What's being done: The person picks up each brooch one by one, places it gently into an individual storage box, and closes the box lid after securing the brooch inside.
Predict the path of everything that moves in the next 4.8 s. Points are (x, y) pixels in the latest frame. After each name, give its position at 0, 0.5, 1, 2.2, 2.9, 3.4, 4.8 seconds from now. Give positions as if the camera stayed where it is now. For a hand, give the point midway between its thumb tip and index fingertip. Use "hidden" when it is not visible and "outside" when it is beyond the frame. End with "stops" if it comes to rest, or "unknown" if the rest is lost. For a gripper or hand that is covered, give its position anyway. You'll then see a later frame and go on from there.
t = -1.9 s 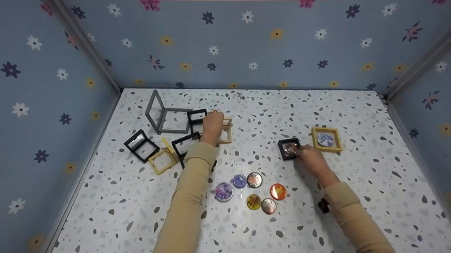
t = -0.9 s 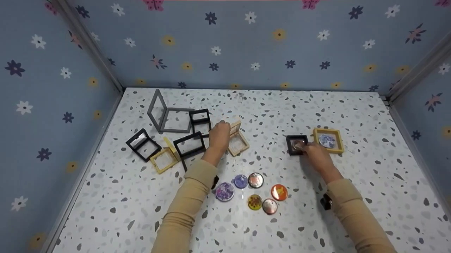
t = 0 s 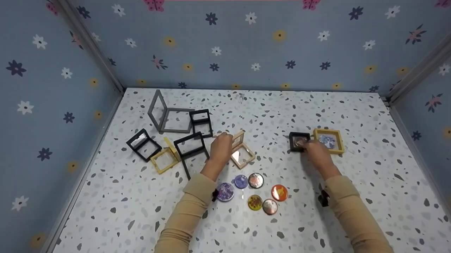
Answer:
orange round brooch: (280, 193) (280, 193) (280, 193) (280, 192) (280, 193) (279, 192) (256, 165)
right hand: (301, 145) (300, 144) (289, 152) (273, 188) (270, 192) (270, 190) (246, 163)

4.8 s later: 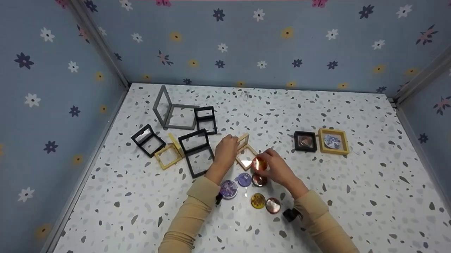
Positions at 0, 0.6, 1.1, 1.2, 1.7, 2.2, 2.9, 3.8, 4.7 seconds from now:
orange round brooch: (259, 164) (252, 160) (248, 157) stops
left hand: (233, 140) (233, 141) (234, 140) (234, 141) (233, 140) (233, 141) (234, 140) (238, 143) (246, 153)
right hand: (250, 161) (244, 156) (240, 154) (239, 153) (239, 152) (239, 153) (247, 154) (249, 155) (250, 157)

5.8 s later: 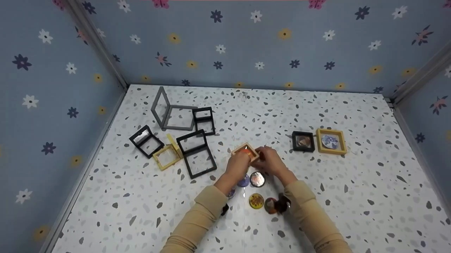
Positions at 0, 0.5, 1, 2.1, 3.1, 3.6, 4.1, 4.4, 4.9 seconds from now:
orange round brooch: (245, 154) (245, 154) (245, 154) (245, 154) (245, 154) (244, 156) (244, 156) (247, 156) (254, 154)
left hand: (242, 160) (243, 156) (243, 157) (244, 158) (243, 159) (228, 149) (202, 139) (192, 136) (185, 134)

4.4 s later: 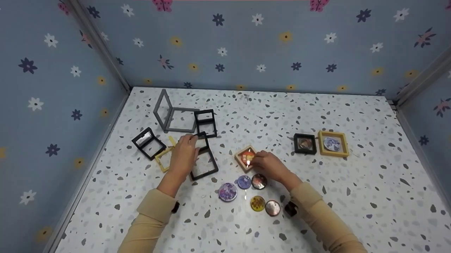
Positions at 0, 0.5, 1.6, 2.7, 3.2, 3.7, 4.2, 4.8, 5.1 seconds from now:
beige display box: (247, 159) (255, 157) (268, 154) (276, 146) (278, 143) stops
orange round brooch: (248, 158) (256, 157) (269, 153) (277, 146) (279, 142) stops
large black display box: (199, 156) (200, 156) (210, 155) (226, 156) stops
left hand: (193, 138) (187, 136) (195, 136) (211, 137) (214, 138) stops
right hand: (247, 163) (253, 163) (264, 158) (271, 150) (272, 146) (273, 145) (265, 148) (252, 164) (250, 172)

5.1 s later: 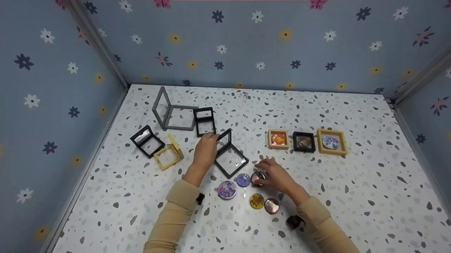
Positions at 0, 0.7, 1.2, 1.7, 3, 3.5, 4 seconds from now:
black-rimmed round brooch: (258, 179) (258, 179) (258, 177) (248, 169) (230, 160) stops
right hand: (250, 170) (250, 176) (249, 175) (240, 167) (222, 156) (223, 156) (232, 158)

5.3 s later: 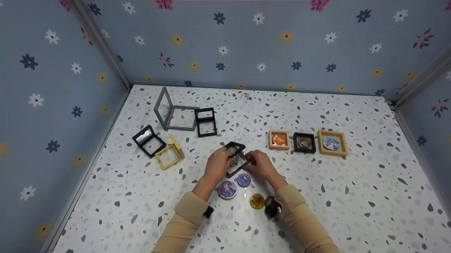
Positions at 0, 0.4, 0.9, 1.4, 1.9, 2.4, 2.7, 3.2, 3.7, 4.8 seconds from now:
large black display box: (233, 157) (231, 157) (231, 157) (231, 158) (231, 158) (231, 158) (231, 158) (231, 159) (231, 159) (246, 149)
black-rimmed round brooch: (232, 160) (232, 160) (232, 160) (232, 160) (232, 160) (232, 160) (232, 160) (231, 159) (232, 159) (246, 148)
left hand: (231, 152) (233, 157) (233, 163) (232, 166) (233, 167) (232, 168) (230, 166) (210, 151) (183, 144) (171, 138)
right hand: (239, 159) (240, 159) (239, 159) (240, 159) (239, 159) (241, 157) (240, 158) (236, 164) (234, 165) (247, 156)

